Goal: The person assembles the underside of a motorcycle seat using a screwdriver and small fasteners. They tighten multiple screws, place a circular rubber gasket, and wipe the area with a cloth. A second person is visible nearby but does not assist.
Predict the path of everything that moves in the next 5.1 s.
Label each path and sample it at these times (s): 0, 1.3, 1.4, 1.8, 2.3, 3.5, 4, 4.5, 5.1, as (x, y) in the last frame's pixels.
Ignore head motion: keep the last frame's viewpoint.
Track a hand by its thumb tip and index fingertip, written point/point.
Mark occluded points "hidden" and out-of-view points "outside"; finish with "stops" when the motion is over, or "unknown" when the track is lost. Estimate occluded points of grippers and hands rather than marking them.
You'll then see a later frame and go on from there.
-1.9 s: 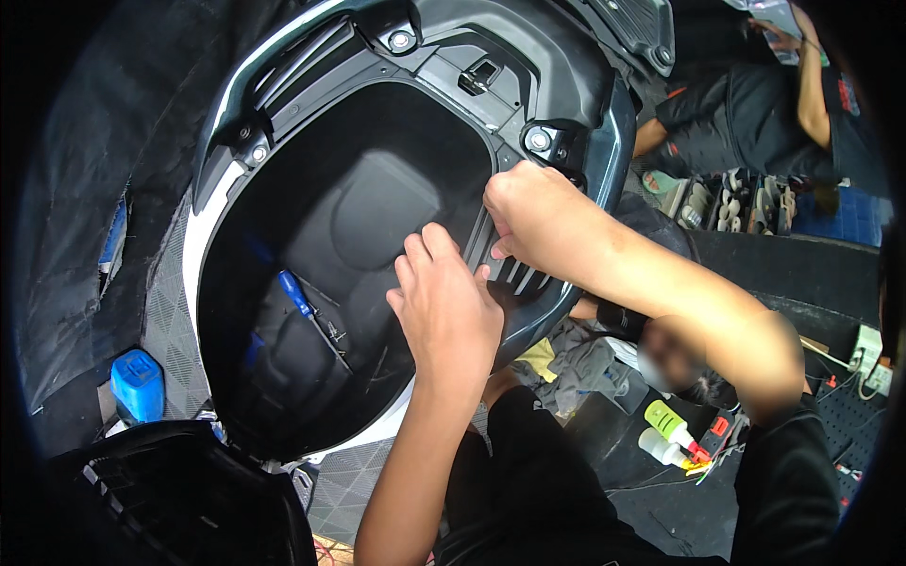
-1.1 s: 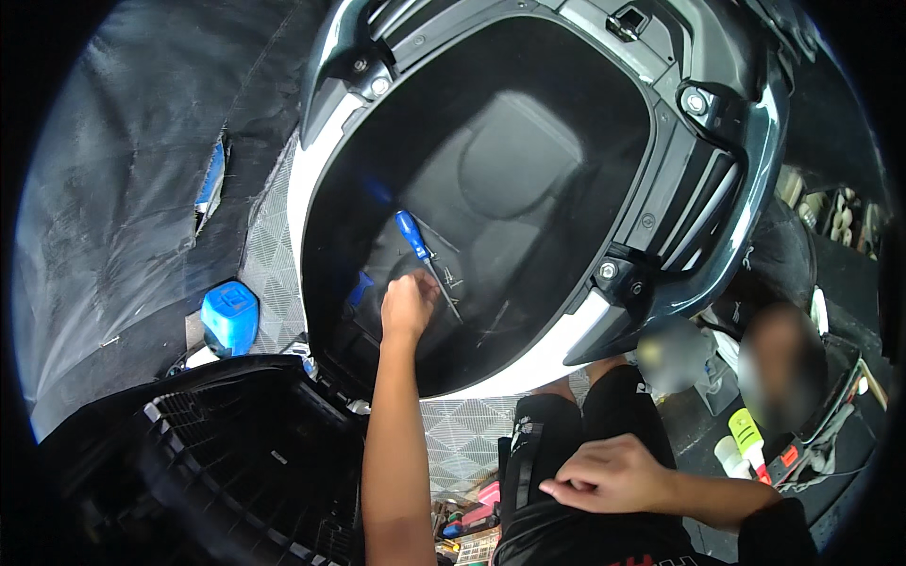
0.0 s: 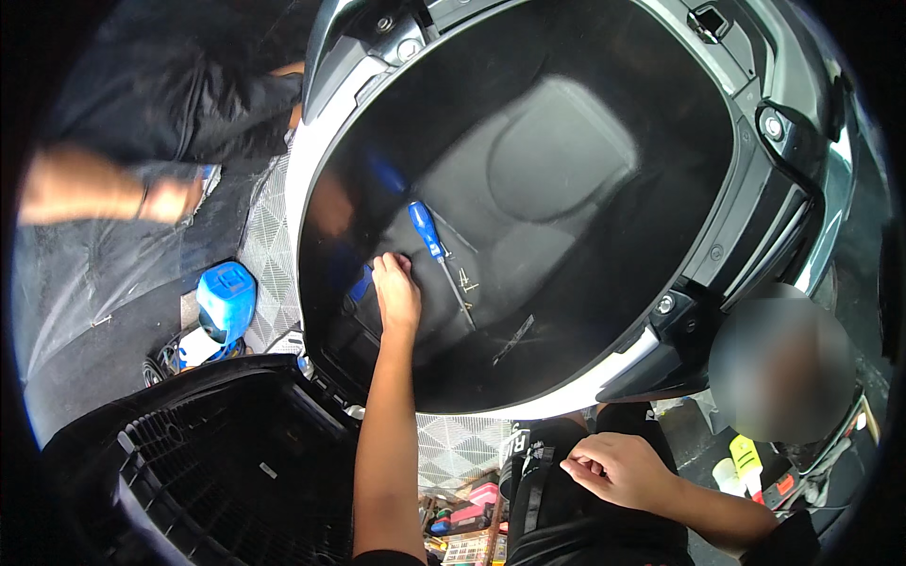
blue-handled screwdriver: (442, 262) (442, 262) (442, 262) (441, 255) (396, 321) (789, 153) (778, 139) (768, 125) (766, 133)
small dark screw: hidden hidden hidden hidden hidden (607, 101) (635, 75) (629, 54) (616, 88)
left hand: (401, 264)/(399, 258) (360, 313)/(371, 312) (362, 325)/(371, 324) (376, 341)/(382, 338) (377, 330)/(379, 331) (575, 125)/(577, 72) (606, 92)/(600, 48) (624, 79)/(601, 39) (604, 101)/(585, 76)
right hand: (568, 468)/(585, 467) (337, 250)/(348, 254) (368, 231)/(373, 229) (398, 225)/(409, 214) (342, 242)/(368, 231) unknown

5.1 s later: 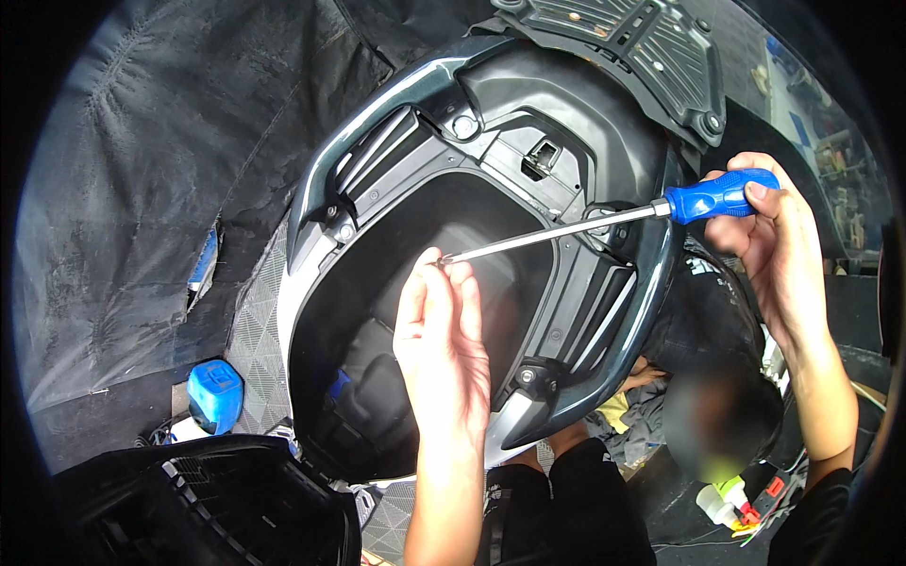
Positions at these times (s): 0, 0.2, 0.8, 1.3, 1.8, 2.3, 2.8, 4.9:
blue-handled screwdriver: (617, 218) (617, 222) (601, 146) (564, 58) (493, 28) (490, 47) (485, 46) (454, 97)
small dark screw: (440, 262) (441, 265) (406, 204) hidden hidden hidden hidden (457, 159)
left hand: (424, 279)/(429, 254) (426, 284)/(432, 260) (406, 208)/(398, 191) (421, 169)/(418, 155) (433, 162)/(429, 147) (426, 171)/(394, 147) (440, 145)/(433, 136) (450, 105)/(448, 104)
right hand: (752, 180)/(730, 164) (750, 184)/(728, 169) (744, 102)/(717, 117) outside outside outside outside (400, 51)/outside

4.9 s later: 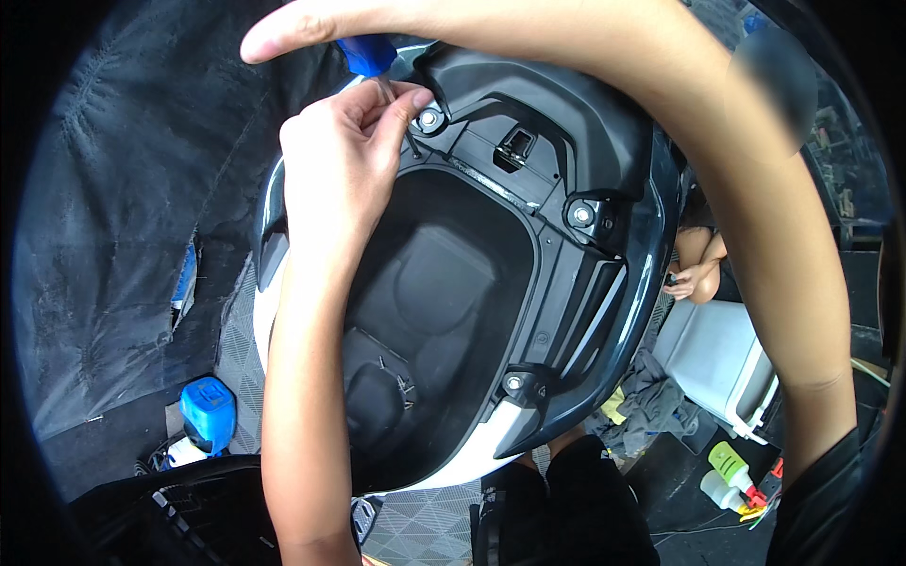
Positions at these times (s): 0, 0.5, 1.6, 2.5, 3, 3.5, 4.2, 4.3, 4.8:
blue-handled screwdriver: (379, 78) (363, 78) (361, 87) (368, 93) (725, 273) (817, 386) (745, 253) (733, 250) (706, 253)
small dark screw: hidden hidden hidden hidden hidden (381, 363) (424, 339) (435, 332) (545, 266)
left hand: (405, 97)/(403, 96) (384, 92)/(393, 93) (388, 111)/(384, 116) (325, 210)/(318, 211) (335, 307)/(331, 316) (414, 382)/(401, 376) (344, 328)/(349, 318) (392, 303)/(401, 286) (524, 275)/(539, 252)
right hand: (299, 30)/outside outside unknown

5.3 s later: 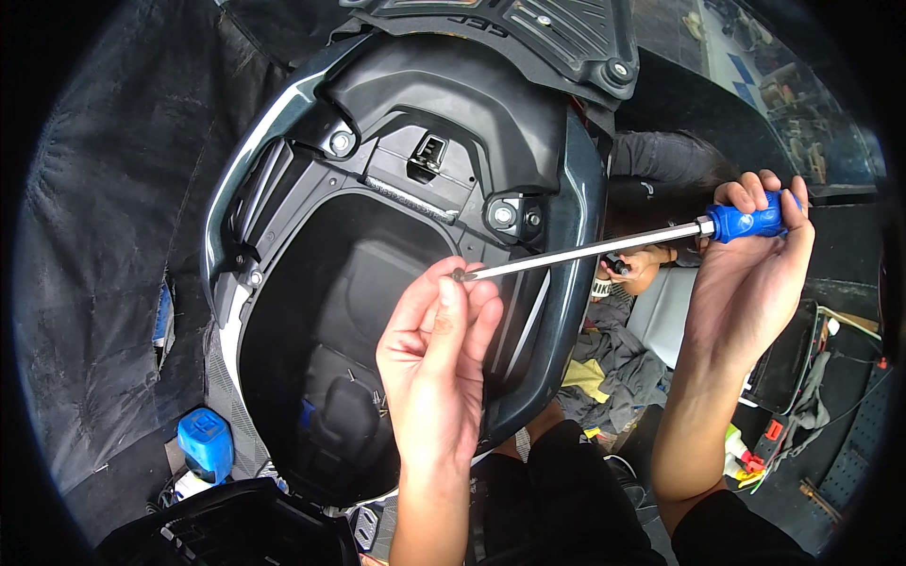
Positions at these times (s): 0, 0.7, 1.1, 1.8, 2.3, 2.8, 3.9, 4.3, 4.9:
blue-handled screwdriver: (644, 239) (633, 245) (627, 213) (651, 147) (662, 211) (544, 467) (612, 488) (623, 451) (724, 278)
small dark screw: (459, 275) (452, 289) (444, 274) hidden hidden hidden hidden hidden (552, 366)
left hand: (442, 289)/(452, 261) (445, 301)/(437, 270) (441, 286)/(429, 260) (460, 266)/(451, 227) (341, 344)/(337, 316) (491, 473)/(502, 450) (542, 431)/(532, 416) (538, 408)/(534, 399) (547, 374)/(534, 354)
right hand: (793, 203)/(789, 169) (772, 195)/(770, 173) (776, 172)/(752, 141) (796, 92)/(771, 55) (756, 101)/(722, 68) (510, 492)/(525, 499) (568, 404)/(564, 420) (571, 395)/(555, 391) (853, 185)/(826, 143)

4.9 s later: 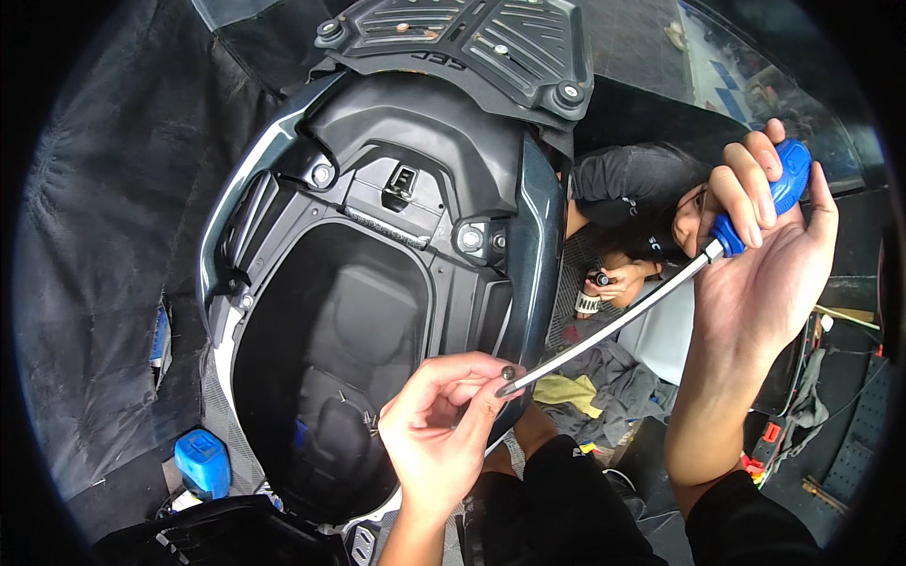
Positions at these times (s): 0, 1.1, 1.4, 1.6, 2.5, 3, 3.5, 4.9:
blue-handled screwdriver: (677, 280) (669, 270) (644, 246) (606, 212) (608, 175) (616, 192) (538, 169) (412, 278)
small dark screw: (508, 374) (494, 372) (482, 368) (452, 349) (450, 284) (477, 293) (447, 271) hidden
left hand: (504, 381)/(491, 363) (487, 380)/(473, 368) (475, 376)/(463, 367) (452, 359)/(439, 347) (455, 298)/(448, 276) (465, 307)/(465, 296) (442, 279)/(436, 252) (458, 282)/(449, 261)
right hand: (811, 165)/(775, 127) (806, 166)/(766, 126) (776, 114)/(718, 92) (736, 58)/(671, 45) (731, 98)/(700, 57) (728, 112)/(711, 56) (645, 107)/(664, 18) (450, 346)/(435, 153)

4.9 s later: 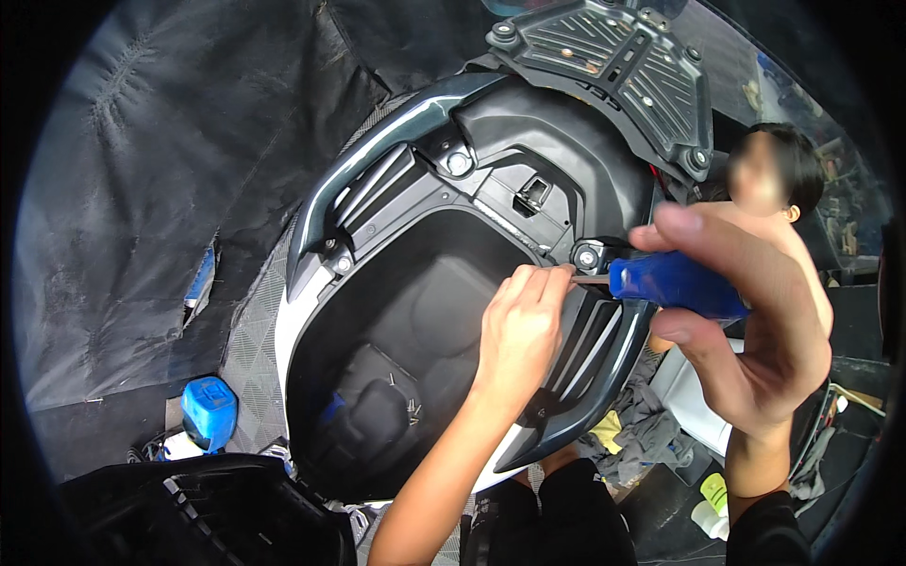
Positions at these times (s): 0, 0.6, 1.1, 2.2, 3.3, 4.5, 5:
blue-handled screwdriver: (644, 280) (662, 246) (643, 252) (317, 243) (487, 317) (352, 400) (352, 400)
left hand: (568, 293)/(567, 273) (578, 281)/(581, 259) (573, 286)/(578, 251) (536, 292)/(523, 288) (428, 425)/(399, 365) (392, 396)/(389, 390) (419, 422)/(419, 414)
right hand: (646, 337)/(693, 203) (682, 247)/(766, 122) (618, 281)/(666, 165) (545, 219)/(582, 266) (537, 260)/(471, 327) (501, 541)/(498, 531) (496, 543)/(493, 535)

